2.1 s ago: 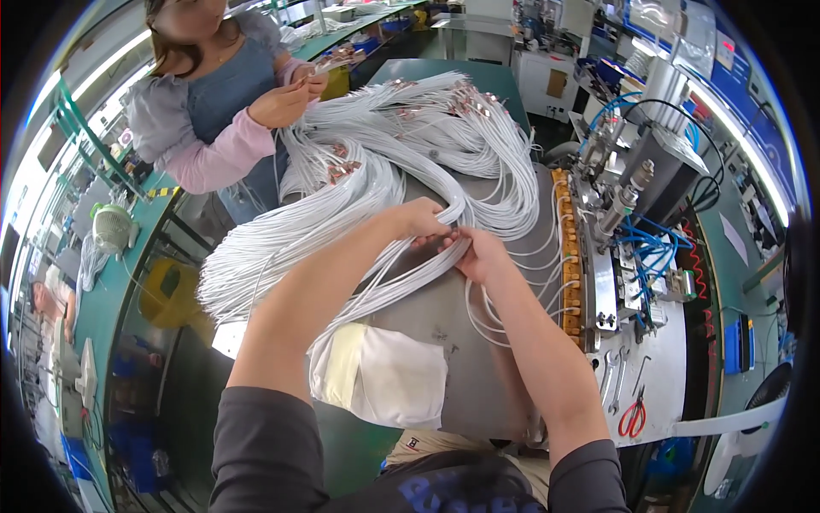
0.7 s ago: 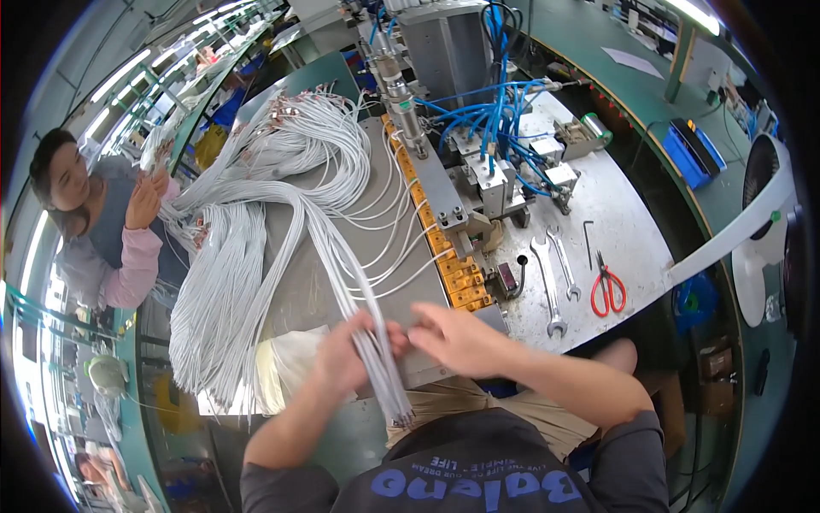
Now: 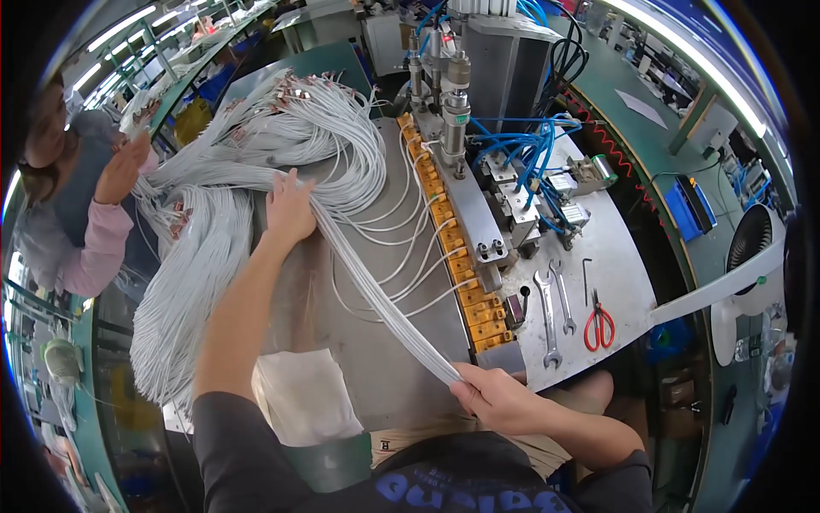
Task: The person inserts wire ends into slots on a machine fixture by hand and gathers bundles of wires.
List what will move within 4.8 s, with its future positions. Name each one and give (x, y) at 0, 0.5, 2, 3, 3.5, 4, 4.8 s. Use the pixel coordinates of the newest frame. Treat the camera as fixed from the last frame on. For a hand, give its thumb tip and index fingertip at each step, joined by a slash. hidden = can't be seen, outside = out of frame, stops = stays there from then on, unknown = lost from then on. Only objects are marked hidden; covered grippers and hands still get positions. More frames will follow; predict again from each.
bundle of white wires: (372, 292) (367, 260) (354, 285) (361, 282) (356, 279) (334, 295) (354, 284)
left hand: (303, 213)/(308, 179) (405, 317)/(446, 290) (480, 340)/(477, 335) (485, 335)/(483, 335) (487, 341)/(489, 335) (456, 328)/(466, 318) (472, 324)/(473, 325)
right hand: (457, 383)/(459, 389) (475, 365)/(459, 373) (520, 310)/(520, 311) (498, 329)/(494, 330) (495, 331)/(498, 332) (509, 306)/(507, 315) (502, 317)/(498, 316)

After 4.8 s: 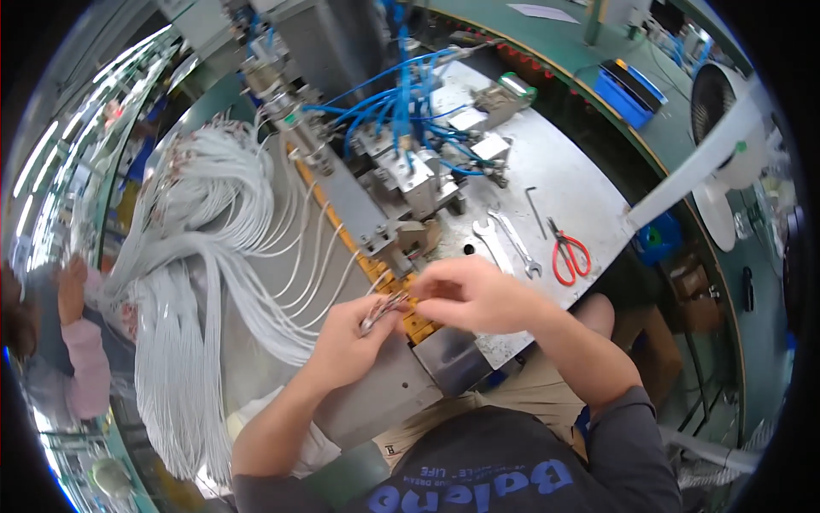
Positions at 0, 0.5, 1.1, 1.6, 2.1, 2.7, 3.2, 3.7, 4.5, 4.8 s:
left hand: (399, 316)/(403, 316) (401, 318)/(403, 317) (408, 325)/(410, 320) (410, 334)/(411, 327) (386, 314)/(387, 302) (392, 316)/(396, 311) (404, 322)/(405, 328) (407, 322)/(410, 321) (395, 318)/(397, 308) (395, 330)/(396, 317)
right hand: (423, 301)/(422, 300) (423, 306)/(422, 304) (420, 316)/(420, 316) (422, 318)/(429, 319) (436, 276)/(442, 286) (413, 310)/(411, 306) (429, 313)/(426, 309) (420, 314)/(419, 312) (438, 278)/(445, 291) (433, 281)/(441, 291)

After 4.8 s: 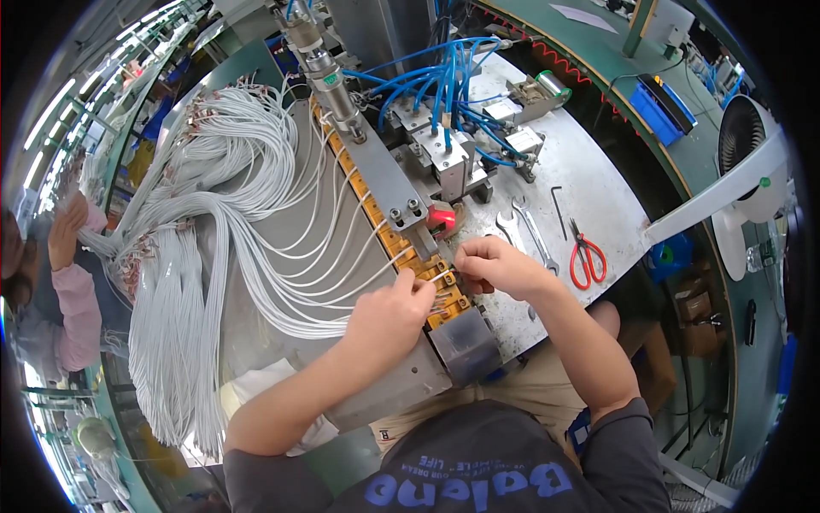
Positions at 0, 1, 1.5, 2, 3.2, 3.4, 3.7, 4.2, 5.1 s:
left hand: (409, 313)/(413, 300) (430, 307)/(429, 307) (427, 307)/(429, 299) (429, 311)/(432, 303) (407, 302)/(411, 285) (406, 311)/(419, 292) (407, 308)/(416, 296) (408, 308)/(417, 295) (406, 303)/(417, 286)
right hand: (454, 269)/(462, 280) (454, 294)/(452, 293) (445, 297)/(440, 298) (443, 305)/(449, 307) (454, 265)/(461, 267) (454, 267)/(459, 279) (456, 267)/(462, 279) (453, 268)/(462, 280) (463, 242)/(464, 256)

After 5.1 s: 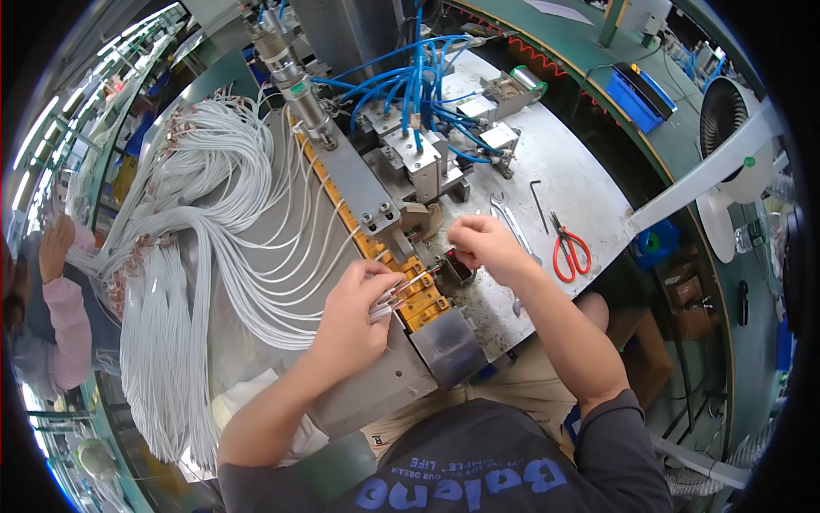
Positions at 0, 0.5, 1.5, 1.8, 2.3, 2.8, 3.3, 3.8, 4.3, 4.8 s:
bundle of white wires: (252, 312) (246, 290) (261, 303) (260, 300) (260, 310) (254, 308) (251, 300) (259, 299) (267, 304) (265, 303)
left hand: (390, 304)/(400, 286) (374, 272)/(376, 262) (415, 306)/(416, 303) (414, 304)/(417, 303) (407, 314)/(410, 300) (391, 311)/(401, 292) (398, 295)/(402, 289) (393, 281)/(391, 274) (420, 312)/(422, 318) (414, 306)/(419, 297)
right hand: (445, 239)/(447, 253) (426, 273)/(429, 275) (430, 297)/(430, 298) (428, 304)/(431, 302) (445, 283)/(451, 291) (437, 266)/(442, 278) (418, 285)/(417, 284) (439, 275)/(441, 277) (437, 302)/(435, 302) (431, 300)/(430, 298)

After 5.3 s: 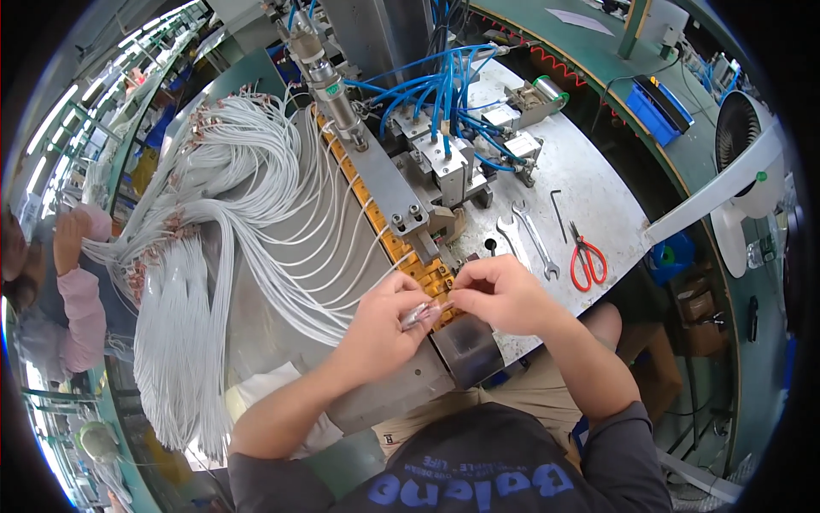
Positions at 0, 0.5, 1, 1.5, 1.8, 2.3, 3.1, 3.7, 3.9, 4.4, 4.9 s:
left hand: (434, 308)/(440, 302) (414, 297)/(416, 288) (413, 304)/(425, 286) (414, 287)/(418, 281) (433, 303)/(434, 300) (438, 307)/(438, 303) (423, 305)/(422, 296) (408, 296)/(424, 275) (415, 298)/(426, 284) (427, 302)/(432, 295) (430, 313)/(437, 304)
right hand: (455, 297)/(462, 300) (459, 268)/(466, 275) (460, 260)/(465, 270) (446, 286)/(447, 285) (453, 300)/(450, 296) (448, 299)/(446, 299) (469, 279)/(468, 291) (466, 254)/(467, 265) (451, 280)/(452, 286) (451, 295)/(449, 296) (449, 301)/(449, 302)

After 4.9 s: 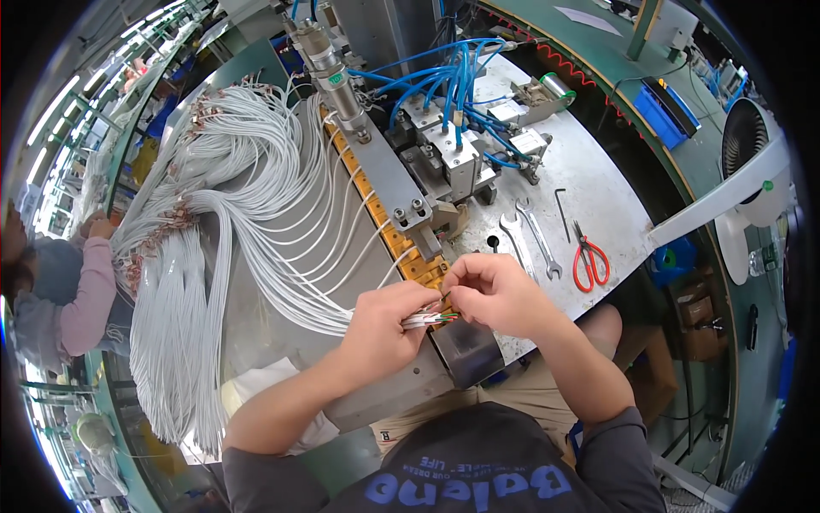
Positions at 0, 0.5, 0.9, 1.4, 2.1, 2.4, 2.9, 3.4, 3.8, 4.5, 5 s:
left hand: (432, 308)/(438, 299) (432, 314)/(442, 302) (410, 297)/(417, 284) (413, 294)/(430, 268) (428, 294)/(431, 295) (434, 314)/(437, 313) (429, 305)/(436, 305) (423, 311)/(435, 296) (409, 295)/(415, 285) (409, 313)/(414, 295) (422, 420)/(434, 402)
right hand: (451, 296)/(451, 296) (451, 298)/(456, 302) (463, 262)/(468, 277) (472, 242)/(473, 251) (452, 289)/(449, 287) (455, 297)/(452, 293) (450, 299)/(448, 297) (444, 294)/(448, 295) (463, 265)/(468, 277) (482, 232)/(481, 241) (324, 336)/(328, 351)

